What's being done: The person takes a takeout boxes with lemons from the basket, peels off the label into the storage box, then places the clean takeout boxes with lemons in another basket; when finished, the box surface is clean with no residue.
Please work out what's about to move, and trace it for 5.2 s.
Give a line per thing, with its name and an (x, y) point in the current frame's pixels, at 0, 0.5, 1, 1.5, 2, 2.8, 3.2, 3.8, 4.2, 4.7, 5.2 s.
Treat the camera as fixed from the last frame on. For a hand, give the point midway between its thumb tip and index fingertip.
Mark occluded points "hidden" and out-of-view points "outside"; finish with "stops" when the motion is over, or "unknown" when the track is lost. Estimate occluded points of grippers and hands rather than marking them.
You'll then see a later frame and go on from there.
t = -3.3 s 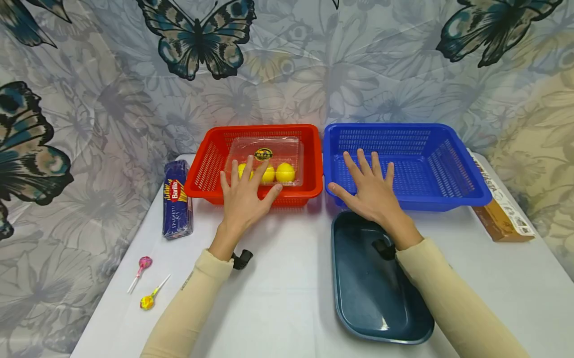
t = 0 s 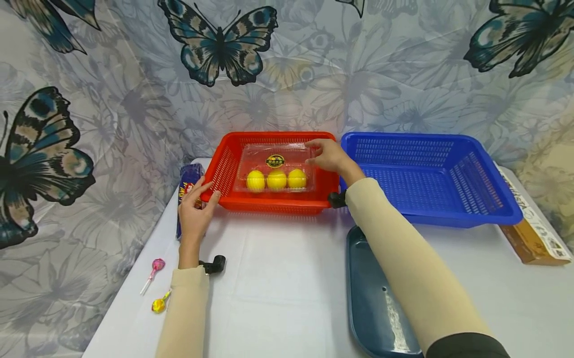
clear plastic takeout box with lemons: (275, 168) (269, 169) (268, 170) (268, 169) (265, 170) (268, 169) (274, 165) (283, 156) (292, 162) (303, 183) (296, 210)
round black and gold label sticker: (275, 161) (269, 162) (268, 163) (268, 163) (263, 166) (265, 166) (272, 163) (283, 151) (293, 157) (303, 179) (295, 210)
right hand: (313, 153) (308, 158) (306, 151) (303, 158) (300, 161) (301, 158) (308, 150) (325, 141) (342, 147) (358, 170) (353, 199)

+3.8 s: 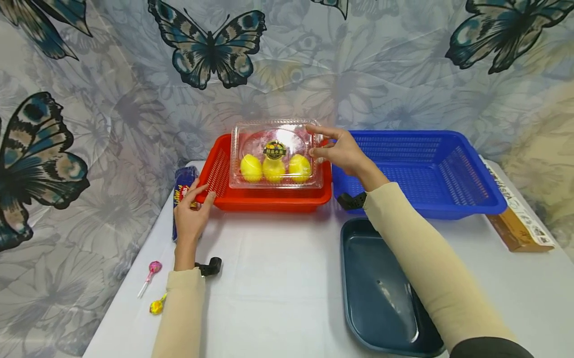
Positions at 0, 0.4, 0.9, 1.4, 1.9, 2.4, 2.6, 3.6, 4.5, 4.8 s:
clear plastic takeout box with lemons: (275, 155) (283, 160) (293, 179) (287, 205) (286, 231) (284, 249) (282, 248) stops
round black and gold label sticker: (274, 150) (284, 155) (293, 176) (287, 205) (283, 232) (281, 249) (278, 246) (276, 242) stops
left hand: (218, 188) (218, 189) (218, 189) (218, 190) (218, 189) (218, 189) (218, 188) (218, 188) (224, 188) (249, 209)
right hand: (315, 140) (331, 144) (347, 166) (342, 194) (337, 221) (329, 238) (326, 238) (322, 234) (331, 214) (324, 207)

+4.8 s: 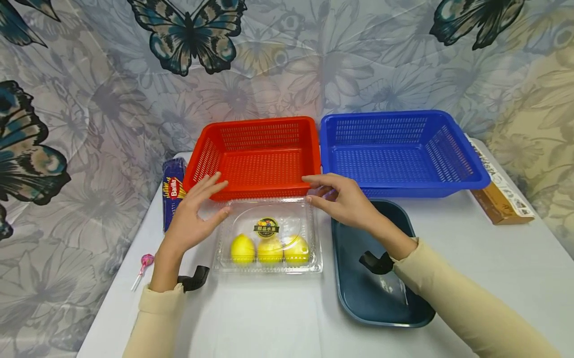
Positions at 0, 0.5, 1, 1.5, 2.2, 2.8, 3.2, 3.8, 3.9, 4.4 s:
left hand: (237, 197) (261, 228) stops
right hand: (312, 192) (280, 218) (270, 228) (270, 231) (267, 234) (268, 235) (269, 234) (271, 230) stops

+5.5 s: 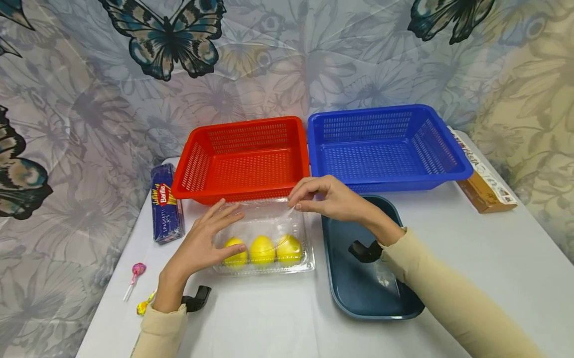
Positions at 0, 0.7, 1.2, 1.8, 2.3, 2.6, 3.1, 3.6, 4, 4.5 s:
round black and gold label sticker: hidden (347, 221) (349, 238) stops
right hand: (301, 208) (353, 217) (356, 234) (355, 231) (357, 229) (362, 220) (388, 196) (439, 167) (458, 159) (458, 155)

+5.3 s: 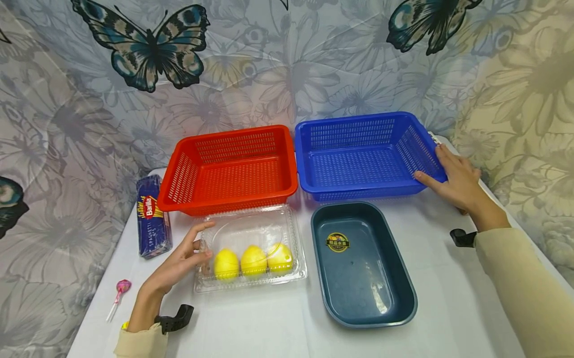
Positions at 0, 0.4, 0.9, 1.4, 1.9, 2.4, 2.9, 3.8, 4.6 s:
clear plastic takeout box with lemons: (250, 248) (250, 250) (252, 240) (265, 223) (277, 191) (304, 158) (332, 134) (350, 133) (357, 137)
left hand: (220, 240) (218, 240) (217, 232) (226, 212) (237, 183) (264, 150) (294, 130) (328, 122) (339, 127)

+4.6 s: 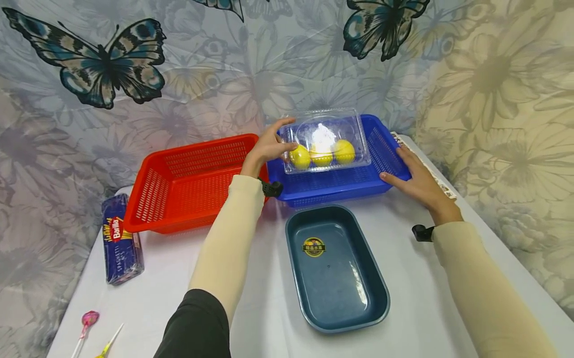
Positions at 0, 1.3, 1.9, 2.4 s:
clear plastic takeout box with lemons: (323, 141) (329, 150) (332, 154) hidden
left hand: (304, 133) (312, 143) (313, 146) unknown

